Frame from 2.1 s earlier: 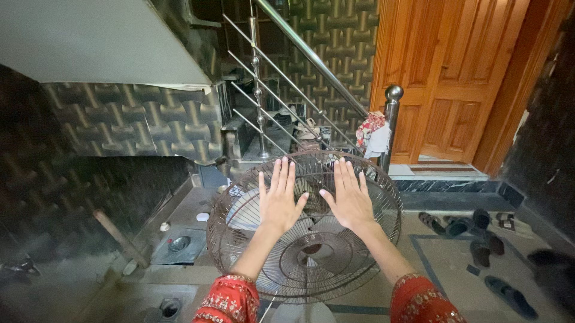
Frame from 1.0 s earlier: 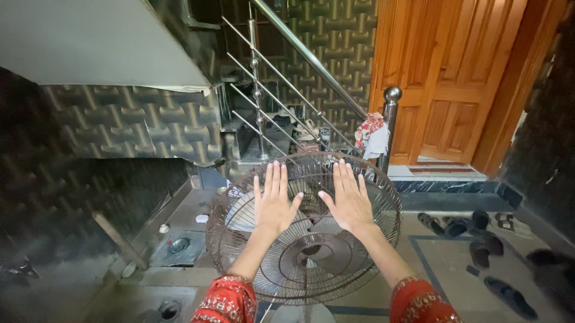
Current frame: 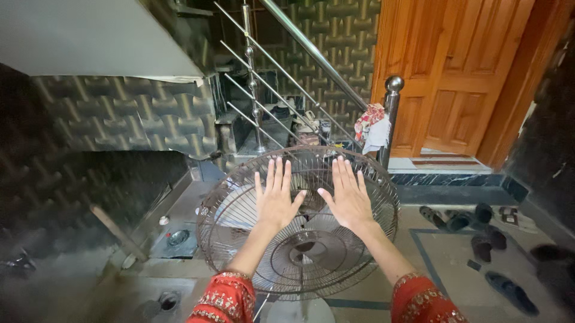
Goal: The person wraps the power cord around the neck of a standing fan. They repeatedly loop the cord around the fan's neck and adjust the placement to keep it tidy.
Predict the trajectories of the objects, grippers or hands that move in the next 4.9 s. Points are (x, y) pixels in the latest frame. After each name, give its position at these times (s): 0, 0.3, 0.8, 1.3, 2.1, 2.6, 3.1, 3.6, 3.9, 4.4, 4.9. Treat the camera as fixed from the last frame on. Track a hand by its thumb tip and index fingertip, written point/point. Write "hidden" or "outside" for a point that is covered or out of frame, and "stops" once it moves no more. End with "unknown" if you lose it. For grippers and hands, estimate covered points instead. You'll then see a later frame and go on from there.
left hand: (304, 192)/(285, 161) (305, 192)/(286, 162) (306, 185)/(277, 161) (304, 184)/(277, 160) (274, 219)/(249, 187) (180, 283)/(142, 248) outside outside outside unknown
right hand: (320, 190)/(337, 160) (321, 189)/(337, 159) (316, 193)/(331, 163) (316, 196)/(330, 165) (275, 221)/(286, 185) (192, 281)/(205, 231) outside outside outside unknown

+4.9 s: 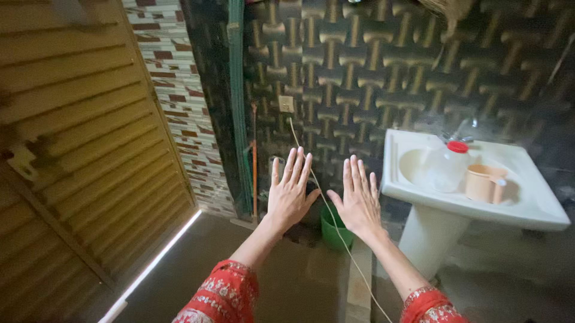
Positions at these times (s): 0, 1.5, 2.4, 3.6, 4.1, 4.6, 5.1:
white power cord: (346, 244) (346, 244) (346, 244) (346, 244) (346, 244) (346, 244) (301, 155)
left hand: (321, 191)/(308, 153) (269, 125)/(260, 101) (270, 123)/(268, 101) (293, 132)/(290, 128) (296, 131)/(292, 130) (296, 128)/(290, 131) (298, 126)/(294, 129)
right hand: (328, 191)/(349, 159) (276, 121)/(287, 99) (278, 118)/(289, 102) (298, 140)/(304, 125) (297, 141)/(303, 130) (294, 141)/(301, 131) (299, 139)/(301, 139)

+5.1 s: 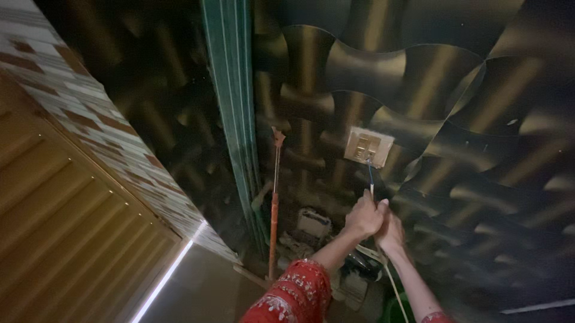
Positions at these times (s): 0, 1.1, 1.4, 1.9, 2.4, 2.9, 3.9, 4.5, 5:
white power cord: (385, 262) (385, 263) (404, 291) outside outside outside hidden hidden hidden
left hand: (386, 201)/(367, 192) (387, 228)/(384, 223) (402, 235)/(404, 233) outside outside unknown
right hand: (373, 211)/(375, 206) (384, 247)/(385, 243) (392, 275)/(395, 281) outside outside outside unknown

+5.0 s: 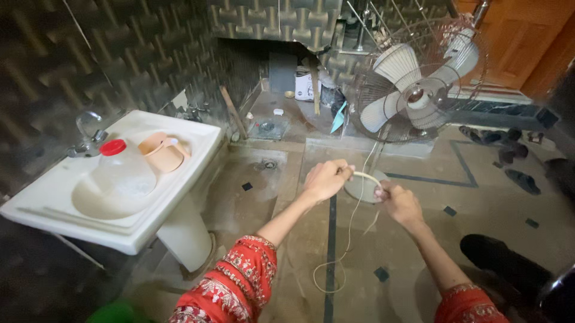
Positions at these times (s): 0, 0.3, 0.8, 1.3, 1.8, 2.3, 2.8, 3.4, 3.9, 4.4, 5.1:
white power cord: (367, 177) (377, 166) (387, 137) (380, 129) (378, 90) (371, 82) (362, 63) (361, 75) (385, 58) (405, 46) (409, 53)
left hand: (353, 168)/(349, 178) (376, 159)/(368, 166) (377, 122)/(373, 133) (381, 124)/(372, 129) (375, 76)/(369, 86) (373, 74)/(365, 80) (363, 58)/(357, 64) (359, 54)/(355, 59) (379, 60)/(380, 57) (392, 51)/(394, 30) (404, 46)/(392, 32)
right hand: (379, 193)/(377, 194) (379, 166)/(380, 167) (383, 157)/(382, 156) (382, 129)/(377, 126) (376, 95)/(379, 89) (373, 90)/(372, 93) (364, 69)/(361, 69) (366, 66)/(364, 56) (403, 56)/(402, 32) (412, 42)/(417, 18) (413, 30)/(424, 6)

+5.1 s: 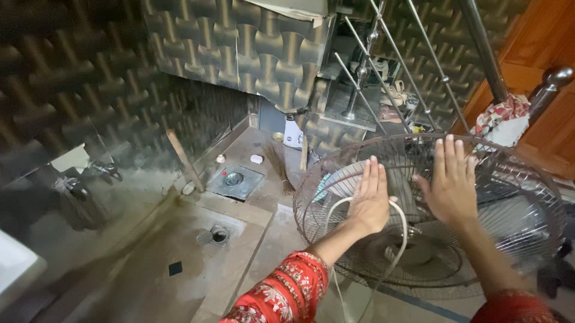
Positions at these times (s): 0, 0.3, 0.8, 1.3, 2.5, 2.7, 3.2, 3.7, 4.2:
standing fan with wire cage: (427, 224) (427, 224) (427, 224) (427, 224) (403, 218) (401, 214) (397, 212) (393, 207) (388, 196)
white power cord: (401, 214) (396, 200) (439, 211) (438, 207) (455, 230) (443, 230) (428, 228) (412, 227) (397, 224)
left hand: (395, 197)/(378, 164) (391, 183)/(374, 152) (437, 194)/(425, 157) (433, 186)/(418, 152) (453, 205)/(445, 170) (443, 205)/(435, 170) (417, 206)/(421, 171) (398, 210)/(408, 169) (377, 206)/(375, 188)
right hand: (414, 176)/(442, 142) (405, 178)/(432, 140) (475, 182)/(530, 160) (476, 191)/(528, 168) (479, 213)/(526, 191) (469, 209)/(513, 188) (431, 199)/(470, 177) (414, 193)/(439, 173) (391, 187)/(397, 171)

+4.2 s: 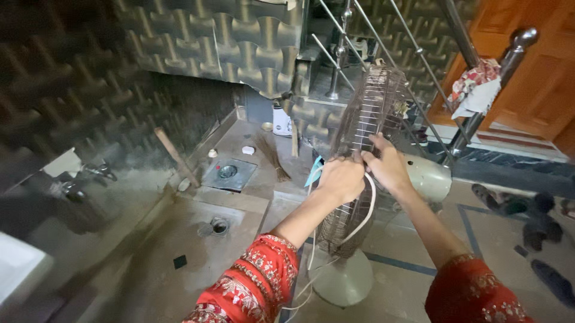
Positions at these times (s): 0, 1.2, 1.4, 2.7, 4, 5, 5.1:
white power cord: (373, 188) (399, 233) (401, 231) outside outside (418, 216) (419, 221)
left hand: (354, 174)/(352, 158) (396, 233)/(389, 227) (398, 229)/(389, 228) (434, 248)/(428, 211) (412, 251)/(406, 225) (400, 245)/(391, 223) (398, 250)/(387, 227)
right hand: (367, 156)/(372, 141) (395, 233)/(395, 234) (399, 235)/(401, 235) (429, 243)/(437, 214) (408, 243)/(411, 233) (391, 223)/(387, 220) (392, 228)/(387, 227)

